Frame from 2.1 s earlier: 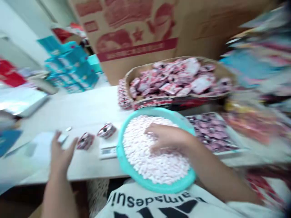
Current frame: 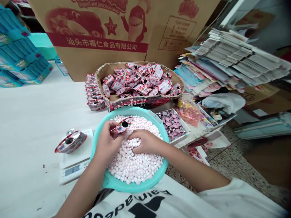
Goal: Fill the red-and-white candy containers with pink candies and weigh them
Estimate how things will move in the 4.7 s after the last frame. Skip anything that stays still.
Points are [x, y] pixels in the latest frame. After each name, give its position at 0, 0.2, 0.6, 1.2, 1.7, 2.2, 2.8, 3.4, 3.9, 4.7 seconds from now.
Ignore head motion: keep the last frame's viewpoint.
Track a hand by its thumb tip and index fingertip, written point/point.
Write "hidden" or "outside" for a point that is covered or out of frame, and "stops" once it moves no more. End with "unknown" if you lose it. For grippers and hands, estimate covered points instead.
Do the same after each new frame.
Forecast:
red-and-white candy container: [121, 128] [123, 128] [126, 129] [130, 134] [129, 134] [131, 132] [129, 133] [128, 132] [128, 134] [133, 131]
handful of pink candies: hidden [135, 139] [142, 127] [138, 121] [140, 120] [140, 123] [138, 120] hidden hidden hidden
left hand: [126, 132]/[120, 123] [125, 133]/[123, 119] [124, 135]/[126, 120] [127, 139]/[132, 125] [126, 139]/[131, 125] [126, 139]/[132, 124] [127, 137]/[131, 123] [124, 139]/[130, 123] [124, 140]/[131, 123] [130, 139]/[130, 125]
right hand: [133, 151]/[127, 142] [133, 145]/[128, 140] [133, 126]/[137, 124] [140, 111]/[144, 111] [149, 106]/[145, 115] [146, 111]/[140, 118] [144, 115]/[139, 107] [131, 139]/[127, 136] [133, 142]/[126, 134] [139, 136]/[136, 120]

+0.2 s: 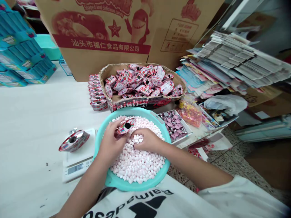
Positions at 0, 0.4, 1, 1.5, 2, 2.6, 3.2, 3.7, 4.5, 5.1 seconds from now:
red-and-white candy container: [125, 128] [128, 129] [132, 134] [131, 134] [132, 132] [131, 133] [130, 132] [130, 134] [135, 131] [135, 133]
handful of pink candies: [137, 139] [144, 127] [140, 122] [142, 120] [142, 123] [141, 120] hidden hidden hidden hidden
left hand: [127, 133]/[125, 119] [125, 135]/[128, 120] [129, 139]/[134, 125] [128, 139]/[133, 125] [128, 139]/[134, 124] [129, 137]/[133, 124] [126, 139]/[132, 123] [126, 140]/[133, 123] [131, 139]/[132, 125] [134, 141]/[134, 136]
right hand: [135, 146]/[130, 140] [135, 126]/[139, 125] [142, 111]/[146, 112] [151, 106]/[147, 116] [148, 112]/[142, 119] [147, 115]/[142, 107] [133, 138]/[129, 136] [135, 142]/[128, 133] [141, 135]/[138, 120] [135, 136]/[134, 124]

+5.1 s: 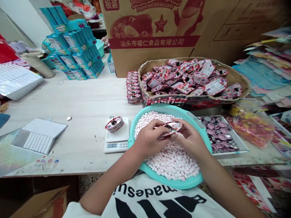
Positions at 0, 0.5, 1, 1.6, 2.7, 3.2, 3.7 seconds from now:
red-and-white candy container: [169, 129] [90, 133] [57, 155] [57, 158] [86, 147] stops
left hand: [169, 137]/[170, 132] [103, 137]/[71, 126] [74, 154]/[35, 154] [71, 156]/[48, 156] unknown
right hand: [171, 132]/[169, 120] [166, 138]/[163, 140] [141, 124]/[141, 126] [115, 118]/[110, 118] [167, 122]/[166, 115] [171, 120]/[167, 114] [172, 122]/[167, 116]

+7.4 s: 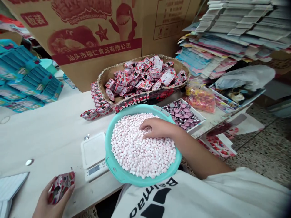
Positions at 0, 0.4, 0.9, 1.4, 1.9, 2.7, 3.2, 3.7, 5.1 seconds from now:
red-and-white candy container: [61, 187] [68, 172] [87, 148] [88, 151] [88, 151] [101, 135] [92, 142] [88, 151] [75, 153]
left hand: [72, 179]/[59, 180] [76, 170]/[62, 167] [91, 152]/[86, 144] [56, 171]/[54, 171] [59, 170]/[42, 173] [100, 144]/[100, 136] [89, 150]/[83, 141] [89, 157]/[82, 149] [82, 153]/[72, 147]
right hand: [145, 137]/[141, 131] [142, 135]/[140, 133] [142, 146]/[136, 132] [144, 143]/[139, 135] [145, 136]/[142, 134] [145, 134]/[141, 133] [145, 135]/[141, 132] [143, 134]/[141, 131] [142, 133]/[141, 130]

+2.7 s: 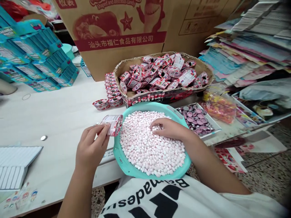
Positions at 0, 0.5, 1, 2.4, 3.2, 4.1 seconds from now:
red-and-white candy container: [111, 125] [102, 130] [95, 138] [85, 138] [91, 137] [65, 155]
left hand: [110, 133]/[112, 126] [99, 137]/[95, 128] [97, 144]/[91, 135] [91, 139]/[82, 132] [96, 140]/[91, 135] [99, 163]/[92, 159]

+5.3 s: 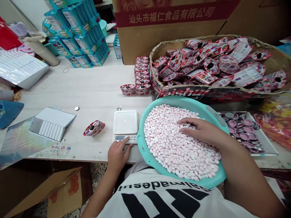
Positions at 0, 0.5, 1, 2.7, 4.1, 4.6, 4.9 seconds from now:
red-and-white candy container: [94, 128] [93, 127] [121, 119] stops
left hand: [130, 145]/[128, 138] [95, 127]/[93, 123] [120, 121]/[124, 113] unknown

